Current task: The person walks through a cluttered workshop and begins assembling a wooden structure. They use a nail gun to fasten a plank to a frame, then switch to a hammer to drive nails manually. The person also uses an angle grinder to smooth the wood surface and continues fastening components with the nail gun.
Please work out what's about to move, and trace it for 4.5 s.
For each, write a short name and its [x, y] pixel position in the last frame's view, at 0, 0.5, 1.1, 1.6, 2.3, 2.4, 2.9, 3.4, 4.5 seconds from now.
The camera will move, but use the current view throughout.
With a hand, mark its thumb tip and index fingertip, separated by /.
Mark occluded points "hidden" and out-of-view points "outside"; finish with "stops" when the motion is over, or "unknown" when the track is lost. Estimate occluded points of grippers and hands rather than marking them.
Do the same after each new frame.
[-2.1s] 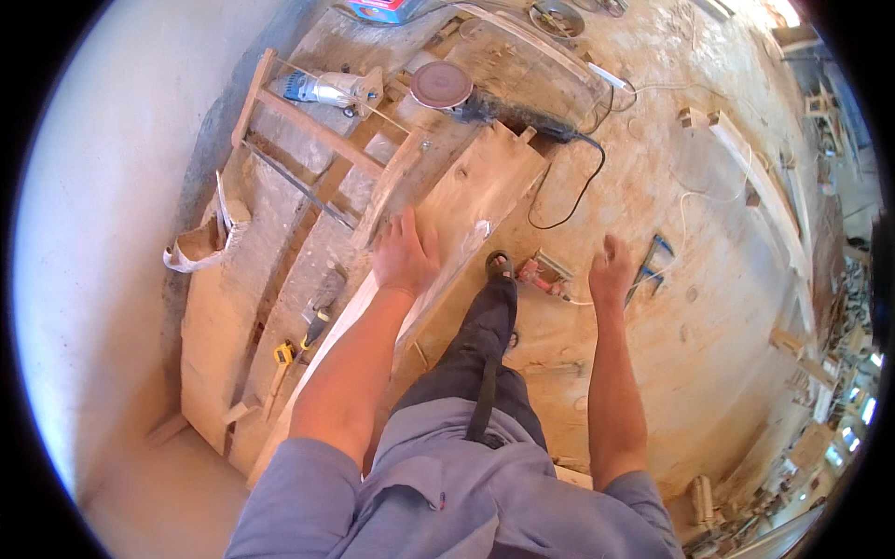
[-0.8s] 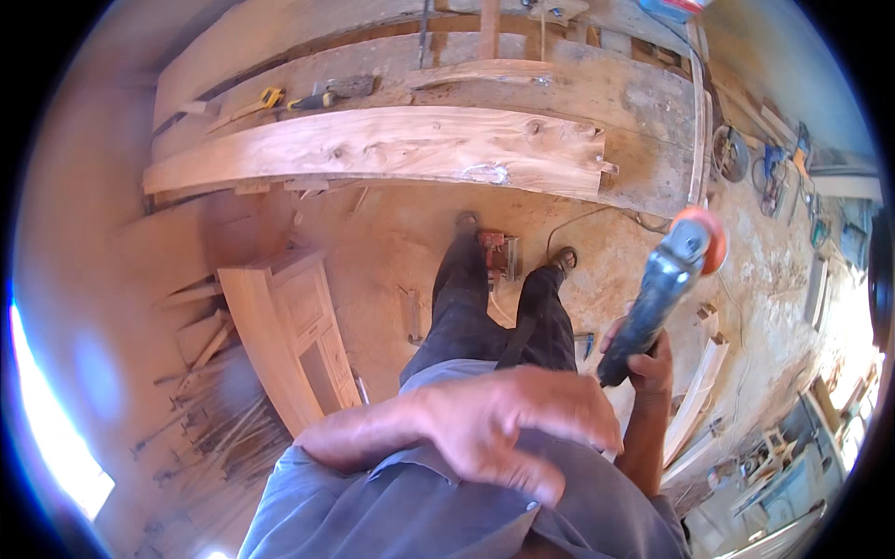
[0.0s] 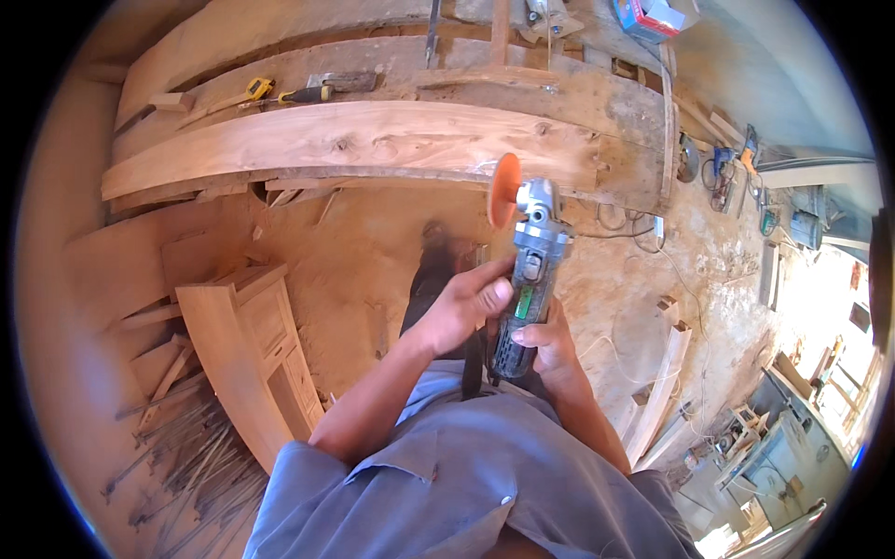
angle grinder with orange sanding disc: [533, 270] [584, 278] [591, 293] [572, 294] [544, 272] [540, 270] [534, 268] [508, 259] [500, 227]
left hand: [513, 296]/[522, 278] outside outside outside [541, 276]/[551, 268] [540, 262]/[552, 263] [522, 257]/[540, 272] [488, 245]/[516, 263] [527, 262]/[526, 260]
right hand: [520, 334]/[508, 293] [563, 332]/[555, 296] [569, 343]/[561, 305] [563, 333]/[553, 298] [534, 324]/[524, 294] [531, 322]/[521, 292] [511, 323]/[516, 296] [492, 318]/[494, 288] [484, 298]/[504, 273]

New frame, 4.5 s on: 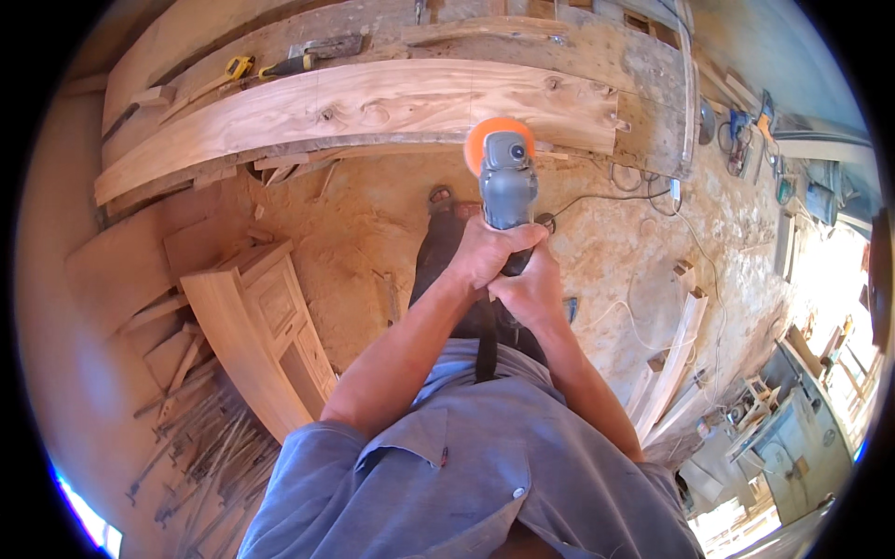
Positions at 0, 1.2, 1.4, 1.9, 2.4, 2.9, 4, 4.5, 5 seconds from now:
angle grinder with orange sanding disc: [508, 196] [530, 195] [536, 195] [519, 192] [536, 195] [547, 190] [528, 183] [569, 194] [522, 192]
left hand: [540, 233]/[538, 230] [557, 235]/[552, 225] [560, 234]/[553, 225] [554, 228]/[549, 229] [564, 231]/[557, 226] [571, 228]/[562, 222] [562, 219]/[554, 219] [586, 237]/[576, 230] [559, 231]/[551, 220]
right hand: [494, 273]/[515, 244] [508, 273]/[527, 241] [511, 274]/[530, 243] [510, 270]/[527, 241] [515, 270]/[529, 240] [520, 267]/[535, 239] [513, 260]/[527, 231] [530, 271]/[546, 243] [509, 268]/[522, 242]

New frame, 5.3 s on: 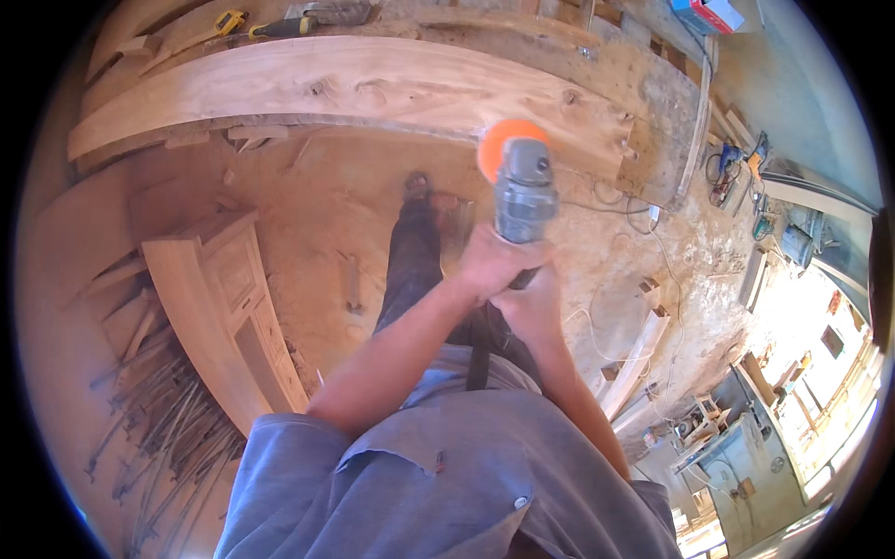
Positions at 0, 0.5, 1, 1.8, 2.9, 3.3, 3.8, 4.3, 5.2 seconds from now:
angle grinder with orange sanding disc: [524, 205] [537, 202] [522, 191] [537, 194] [551, 197] [549, 189] [554, 189] [539, 196] [523, 178]
left hand: [554, 252]/[544, 241] [556, 245]/[546, 239] [551, 238]/[540, 231] [554, 239]/[545, 227] [568, 249]/[558, 239] [573, 240]/[565, 230] [568, 239]/[559, 229] [555, 243]/[546, 227] [549, 229]/[539, 221]
right hand: [494, 282]/[511, 255] [493, 277]/[509, 252] [488, 272]/[505, 244] [489, 269]/[504, 243] [506, 273]/[520, 247] [505, 263]/[521, 241] [501, 261]/[518, 238] [491, 272]/[506, 249] [487, 264]/[499, 240]

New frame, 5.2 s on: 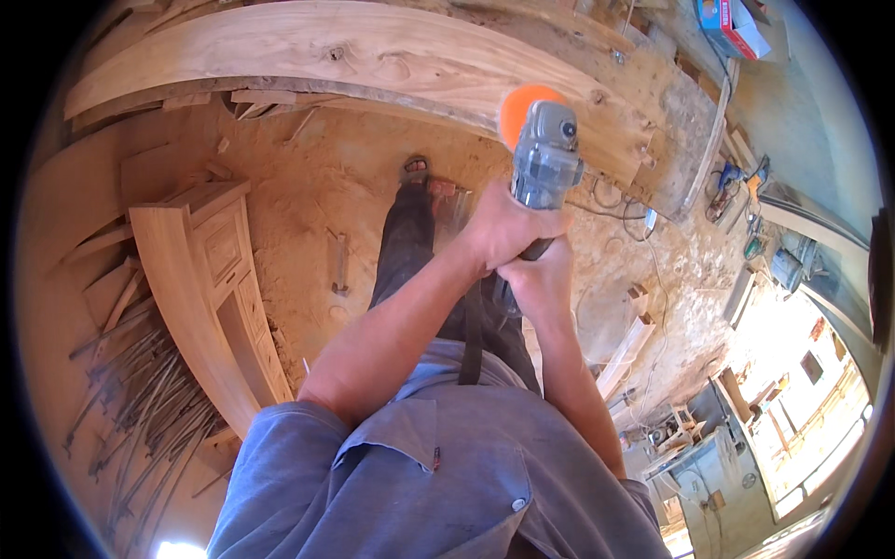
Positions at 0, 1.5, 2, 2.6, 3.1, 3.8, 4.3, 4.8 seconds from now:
angle grinder with orange sanding disc: [543, 172] [601, 216] [574, 194] [563, 195] [599, 213] [710, 255] [720, 213] [693, 144]
left hand: [564, 227]/[553, 217] [597, 260]/[589, 248] [586, 243]/[577, 236] [573, 242]/[567, 232] [601, 257]/[590, 251] [706, 229]/[697, 250] [590, 281]/[572, 255] [508, 335]/[496, 319]
right hand: [497, 256]/[510, 232] [534, 274]/[550, 252] [523, 261]/[538, 241] [505, 263]/[525, 236] [540, 275]/[553, 256] [692, 300]/[665, 257] [704, 254]/[706, 201] [682, 182]/[699, 137]

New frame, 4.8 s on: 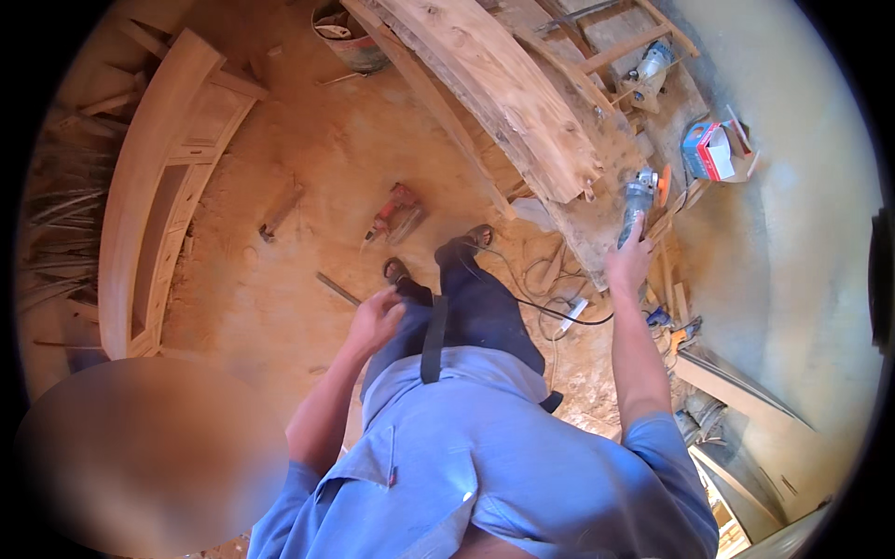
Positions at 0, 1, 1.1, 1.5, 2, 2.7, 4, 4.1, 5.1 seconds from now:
red pneumatic nail gun: [396, 214] [396, 214] [396, 214] [396, 214] [410, 200] [403, 268] [568, 256] [562, 254] [518, 216]
left hand: [400, 311]/[395, 297] [378, 387]/[371, 379] [376, 381]/[371, 374] [386, 372]/[375, 361] [365, 366]/[350, 358] [370, 312]/[358, 294] [447, 279]/[444, 259] [463, 261]/[456, 241] [496, 172]/[480, 196]
right hand: [615, 249]/[642, 215] [607, 252]/[637, 225] [611, 259]/[641, 232] [462, 264]/[465, 254] [386, 206]/[387, 208] [392, 283]/[396, 282] [558, 261]/[554, 274] [557, 260]/[553, 273] [513, 216]/[505, 205]

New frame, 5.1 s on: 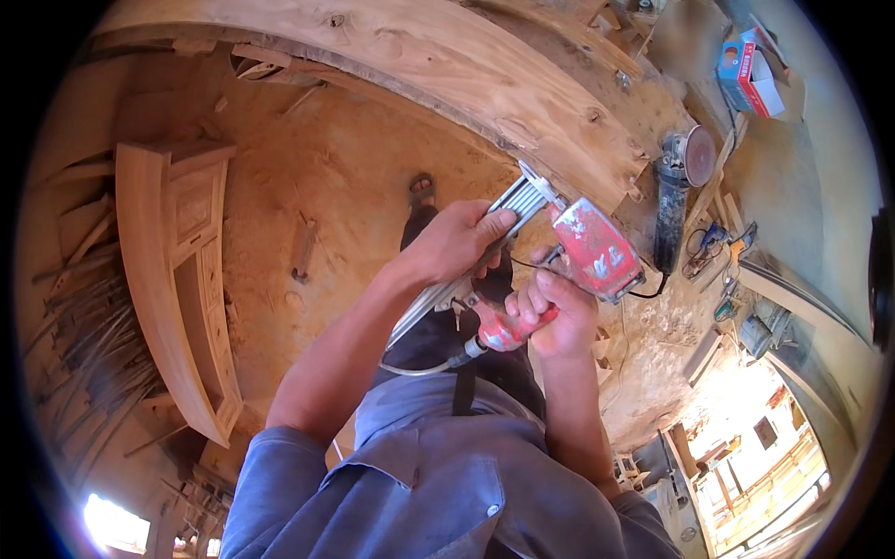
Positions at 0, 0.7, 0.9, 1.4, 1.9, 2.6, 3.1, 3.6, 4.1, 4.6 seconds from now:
red pneumatic nail gun: [555, 261] [534, 231] [529, 225] [513, 218] [498, 211] [494, 210] [487, 206] stops
left hand: [513, 214]/[502, 247] [510, 184]/[498, 218] [511, 180]/[502, 214] [510, 176]/[505, 208] [511, 177]/[505, 211] stops
right hand: [549, 276]/[536, 254] [537, 249]/[528, 213] stops

